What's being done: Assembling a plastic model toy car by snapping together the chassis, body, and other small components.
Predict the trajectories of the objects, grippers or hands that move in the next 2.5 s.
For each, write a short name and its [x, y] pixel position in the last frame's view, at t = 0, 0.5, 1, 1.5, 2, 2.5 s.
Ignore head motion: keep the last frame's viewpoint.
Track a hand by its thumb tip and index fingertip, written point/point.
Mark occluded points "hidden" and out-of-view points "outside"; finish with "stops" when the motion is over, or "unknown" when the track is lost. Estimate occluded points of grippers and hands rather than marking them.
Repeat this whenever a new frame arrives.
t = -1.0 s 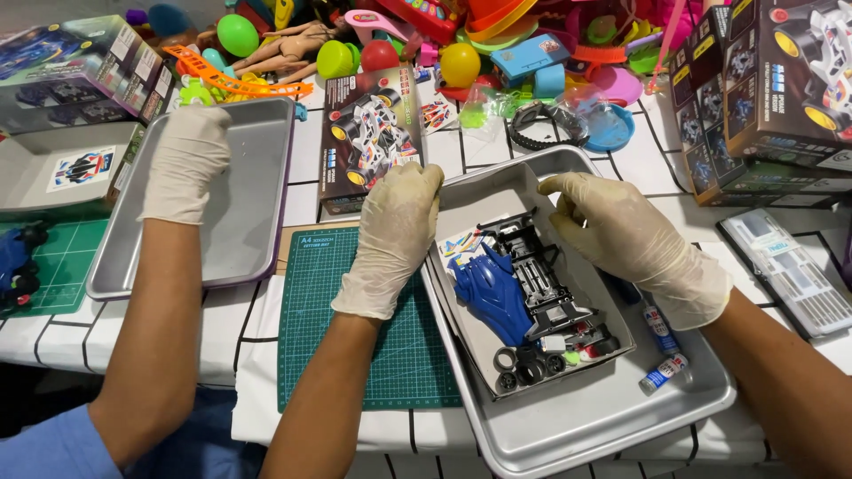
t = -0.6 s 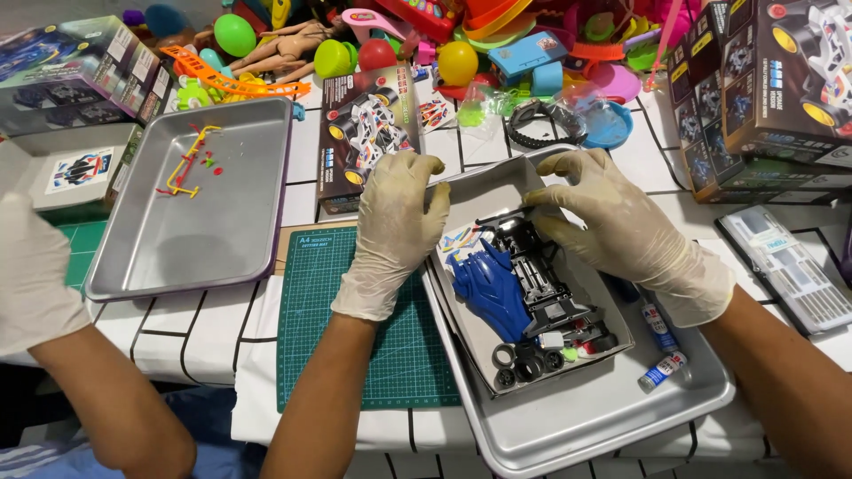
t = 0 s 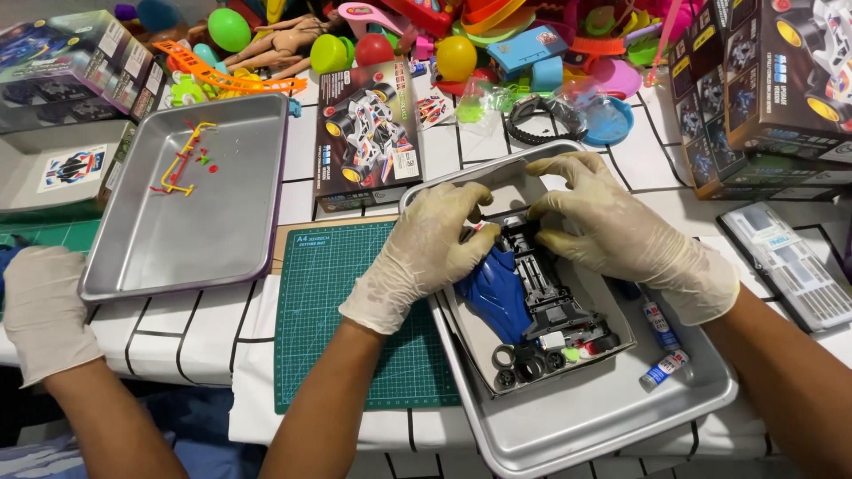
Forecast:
black toy car chassis: [538, 278] [540, 281] [545, 285] [530, 256] [512, 172] [531, 209]
blue toy car body shell: [494, 291] [494, 291] [503, 296] [495, 290] [466, 253] [457, 278]
left hand: [492, 232]/[490, 205] [494, 230]/[491, 220] [500, 234]/[491, 205] [481, 195]/[487, 185] [435, 172]/[428, 140] [421, 169]/[498, 209]
right hand: [539, 235]/[531, 217] [533, 239]/[523, 223] [539, 241]/[536, 233] [553, 196]/[547, 147] [554, 204]/[553, 152] [575, 180]/[580, 130]

